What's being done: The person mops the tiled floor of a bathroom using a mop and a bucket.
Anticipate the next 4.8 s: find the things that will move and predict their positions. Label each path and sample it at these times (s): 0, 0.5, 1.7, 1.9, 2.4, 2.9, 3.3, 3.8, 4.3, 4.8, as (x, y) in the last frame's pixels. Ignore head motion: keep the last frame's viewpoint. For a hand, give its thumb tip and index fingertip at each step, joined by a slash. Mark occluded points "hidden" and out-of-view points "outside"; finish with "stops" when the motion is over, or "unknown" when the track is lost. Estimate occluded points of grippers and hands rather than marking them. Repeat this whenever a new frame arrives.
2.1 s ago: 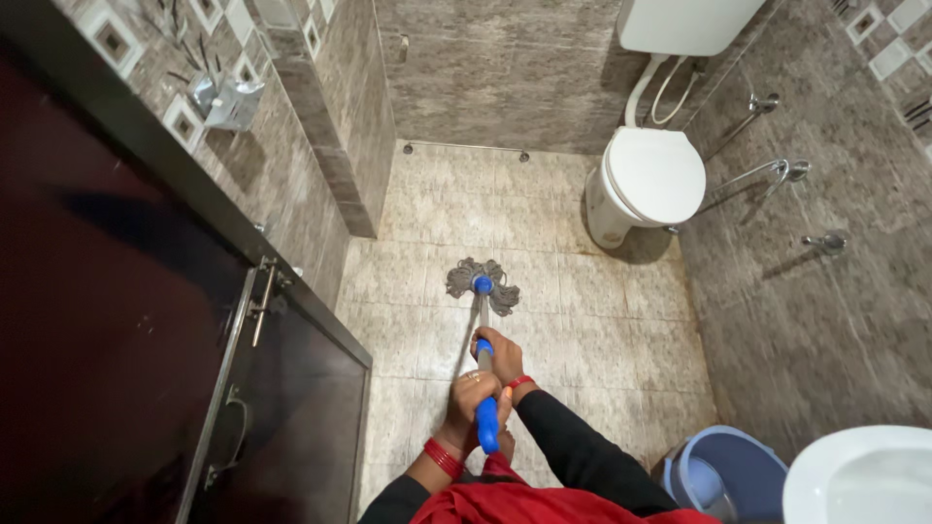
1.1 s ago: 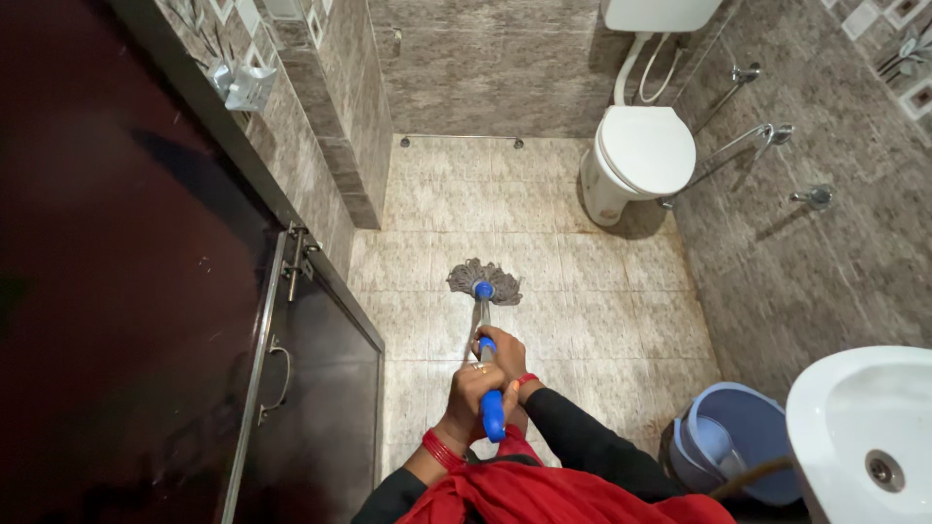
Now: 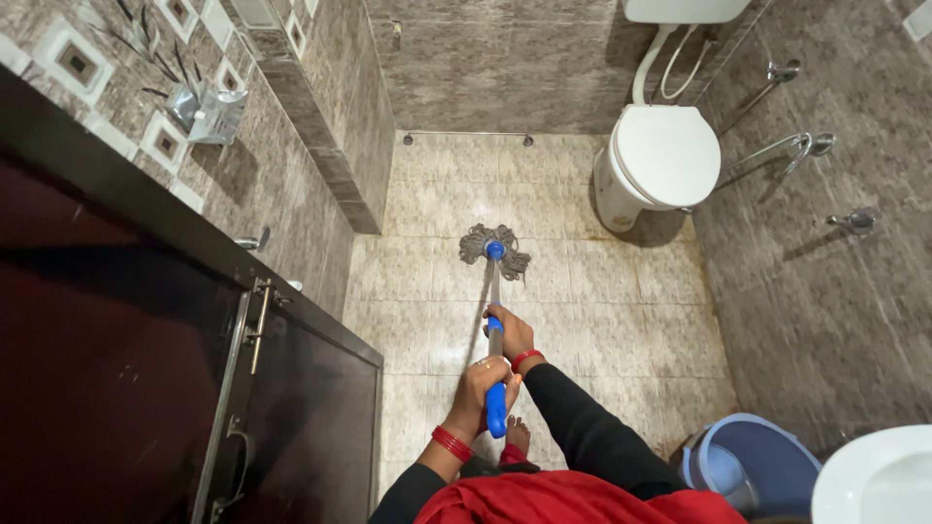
string mop with blue and metal handle: (495, 297) (483, 348) (497, 304) (495, 316) (476, 360) (492, 317) (500, 295) (485, 329) (477, 352) (497, 305)
left hand: (516, 377)/(502, 384) (510, 435)/(493, 442) (525, 394)/(510, 400) (517, 413)/(500, 419) (500, 450)/(480, 458) (520, 399)/(502, 408) (533, 378)/(515, 385) (506, 418)/(487, 424) (491, 430)/(474, 441) (525, 381)/(508, 389)
right hand: (486, 327)/(487, 316) (478, 365)/(480, 357) (489, 335)/(491, 327) (485, 345)/(488, 335) (469, 375)/(473, 367) (490, 341)/(486, 337) (493, 326)/(495, 318) (478, 350)/(483, 343) (473, 370)/(472, 360) (496, 329)/(491, 322)

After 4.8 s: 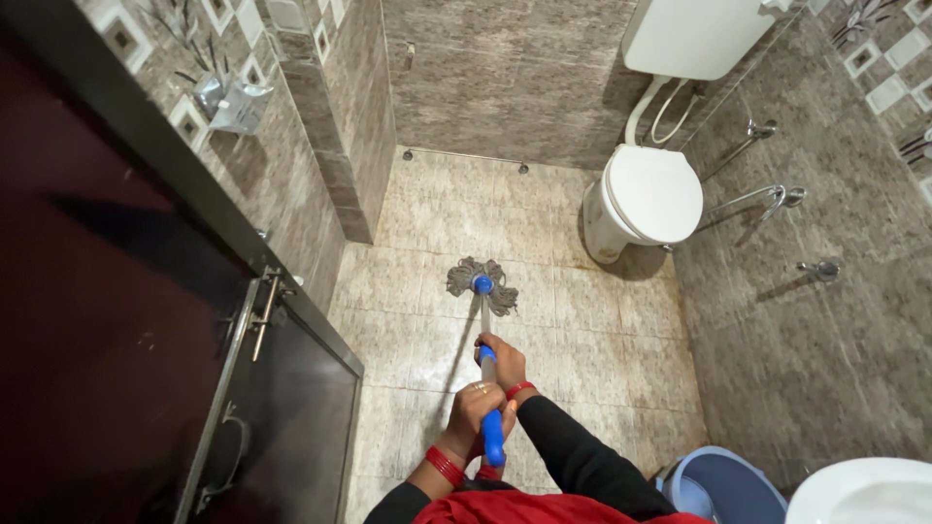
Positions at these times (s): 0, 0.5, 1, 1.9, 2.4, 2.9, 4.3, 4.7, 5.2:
string mop with blue and metal handle: (485, 326) (486, 335) (474, 360) (482, 317) (472, 362) (467, 374) (491, 342) (503, 334) (505, 325)
left hand: (512, 404)/(495, 411) (513, 424)/(497, 429) (489, 455)/(472, 462) (501, 398)/(486, 405) (489, 455)/(472, 463) (494, 470)/(474, 477) outside outside outside/(588, 484)
right hand: (482, 350)/(477, 342) (479, 361)/(480, 350) (465, 381)/(468, 371) (477, 344)/(476, 338) (462, 381)/(466, 372) (467, 391)/(463, 384) (495, 358)/(499, 359) (514, 344)/(516, 350) (509, 350)/(512, 353)

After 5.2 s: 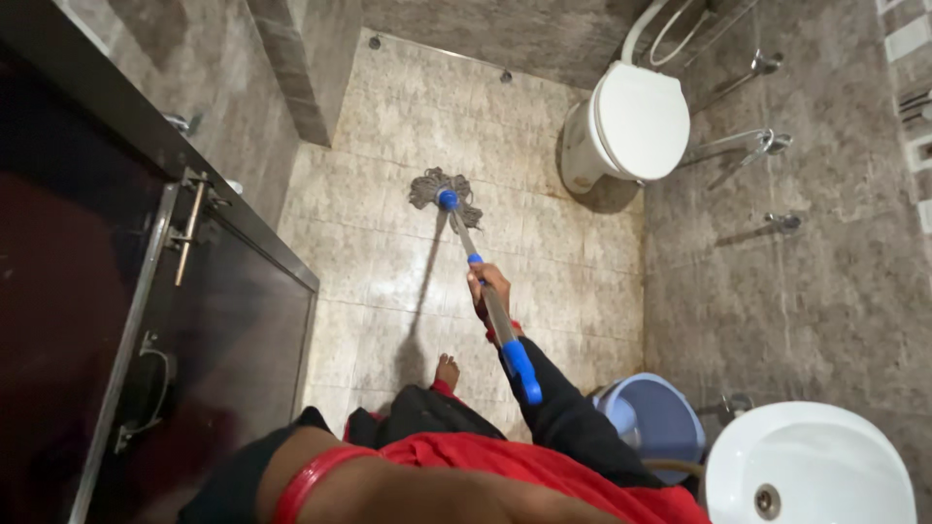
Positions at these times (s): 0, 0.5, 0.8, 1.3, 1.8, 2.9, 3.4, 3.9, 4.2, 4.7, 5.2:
string mop with blue and metal handle: (470, 249) (446, 283) (445, 301) (474, 233) (465, 243) (458, 224) (454, 231) (417, 295) (421, 273) (462, 214) (447, 273)
left hand: outside/(561, 406) outside/(499, 518) outside/(492, 485) (509, 477)/(586, 293) (498, 352)/(516, 284) (485, 314)/(471, 305) (467, 334)/(452, 328) (394, 402)/(385, 390) (393, 369)/(387, 364) (449, 297)/(444, 290) (418, 375)/(414, 366)
right hand: (471, 275)/(474, 278) (441, 307)/(445, 309) (444, 334)/(448, 335) (471, 261)/(475, 265) (461, 264)/(461, 260) (449, 245)/(443, 243) (431, 278)/(437, 268) (377, 326)/(387, 320) (387, 313)/(393, 302) (435, 261)/(436, 243) (410, 313)/(412, 299)

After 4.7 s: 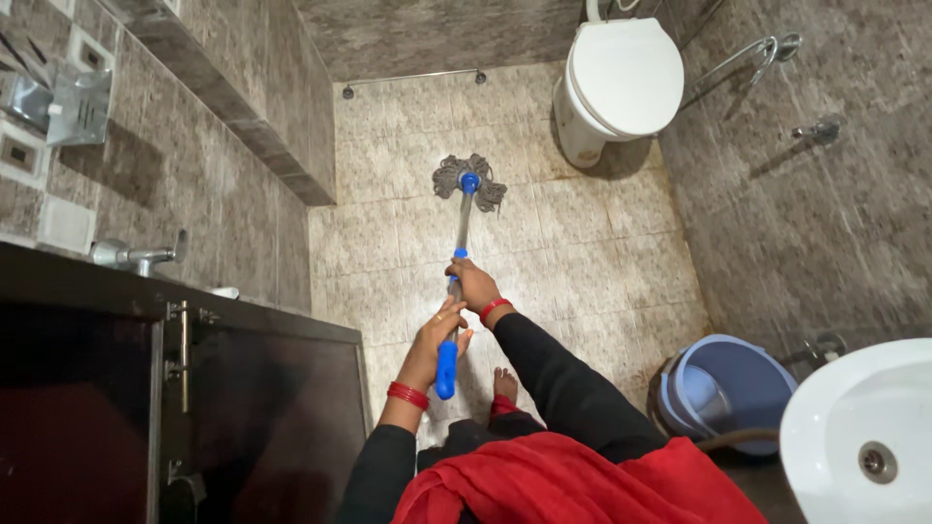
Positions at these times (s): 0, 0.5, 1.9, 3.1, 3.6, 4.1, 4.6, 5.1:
string mop with blue and metal handle: (462, 242) (463, 307) (490, 265) (513, 227) (502, 258) (498, 330) (512, 264) (507, 241)
left hand: (469, 333)/(462, 328) (458, 425)/(452, 417) (497, 367)/(494, 361) (523, 310)/(523, 304) (510, 358)/(509, 353) (509, 437)/(503, 427) (529, 360)/(526, 354) (513, 335)/(513, 330)
right hand: (454, 291)/(450, 273) (443, 352)/(442, 337) (479, 305)/(476, 295) (501, 271)/(498, 255) (500, 284)/(487, 290) (486, 348)/(478, 351) (503, 305)/(497, 294) (494, 283)/(488, 276)

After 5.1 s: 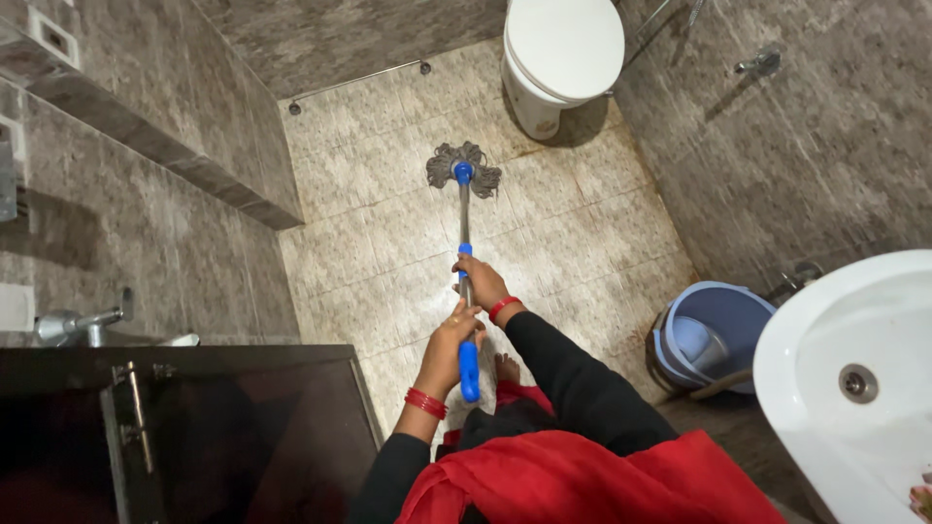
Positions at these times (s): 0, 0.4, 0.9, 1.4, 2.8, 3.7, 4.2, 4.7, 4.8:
string mop with blue and metal handle: (465, 236) (448, 312) (436, 331) (431, 235) (426, 312) (396, 281) (389, 361) (388, 300) (383, 280)
left hand: (481, 332)/(480, 328) (460, 423)/(458, 417) (457, 436)/(453, 426) (456, 323)/(453, 317) (485, 397)/(472, 405) (435, 372)/(430, 365) (440, 457)/(431, 447) (449, 371)/(443, 374) (441, 343)/(435, 340)
right hand: (463, 278)/(455, 272) (445, 327)/(436, 327) (436, 365)/(433, 346) (441, 275)/(432, 269) (437, 335)/(431, 335) (410, 321)/(402, 313) (404, 390)/(401, 379) (413, 335)/(404, 327) (406, 319)/(399, 309)

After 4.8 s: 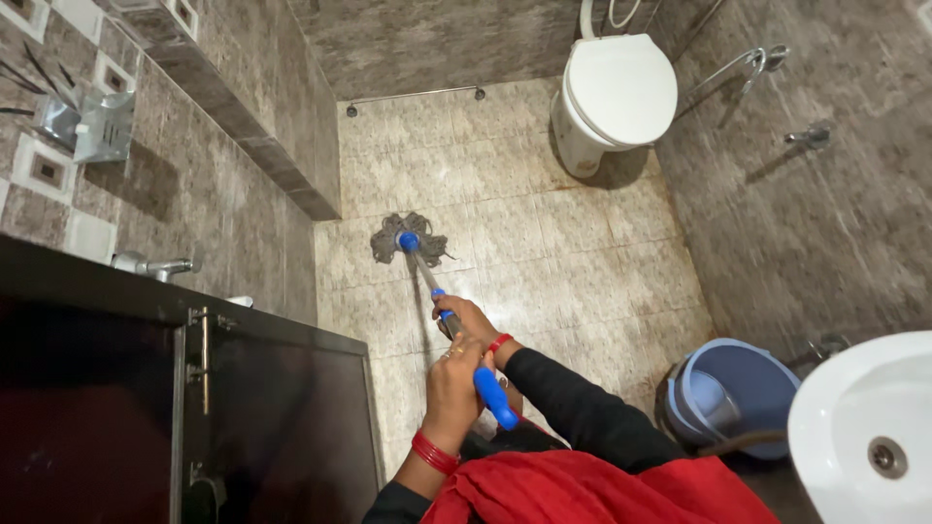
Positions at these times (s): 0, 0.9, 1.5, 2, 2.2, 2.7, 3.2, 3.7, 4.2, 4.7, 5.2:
string mop with blue and metal handle: (433, 284) (410, 344) (403, 333) (398, 263) (395, 275) (395, 345) (393, 336) (412, 276) (418, 295) (430, 333) (433, 270)
left hand: (489, 352)/(483, 349) (454, 446)/(445, 438) (461, 423)/(454, 417) (448, 346)/(443, 338) (446, 364)/(442, 355) (423, 462)/(419, 450) (411, 439)/(410, 427) (447, 365)/(443, 359) (458, 394)/(455, 385) (466, 442)/(464, 430) (459, 365)/(457, 359)
right hand: (442, 327)/(437, 315) (418, 374)/(412, 368) (422, 371)/(413, 362) (415, 305)/(406, 302) (412, 318)/(402, 313) (406, 375)/(397, 373) (401, 373)/(394, 363) (424, 315)/(412, 312) (430, 331)/(419, 329) (435, 364)/(430, 351) (442, 310)/(430, 304)

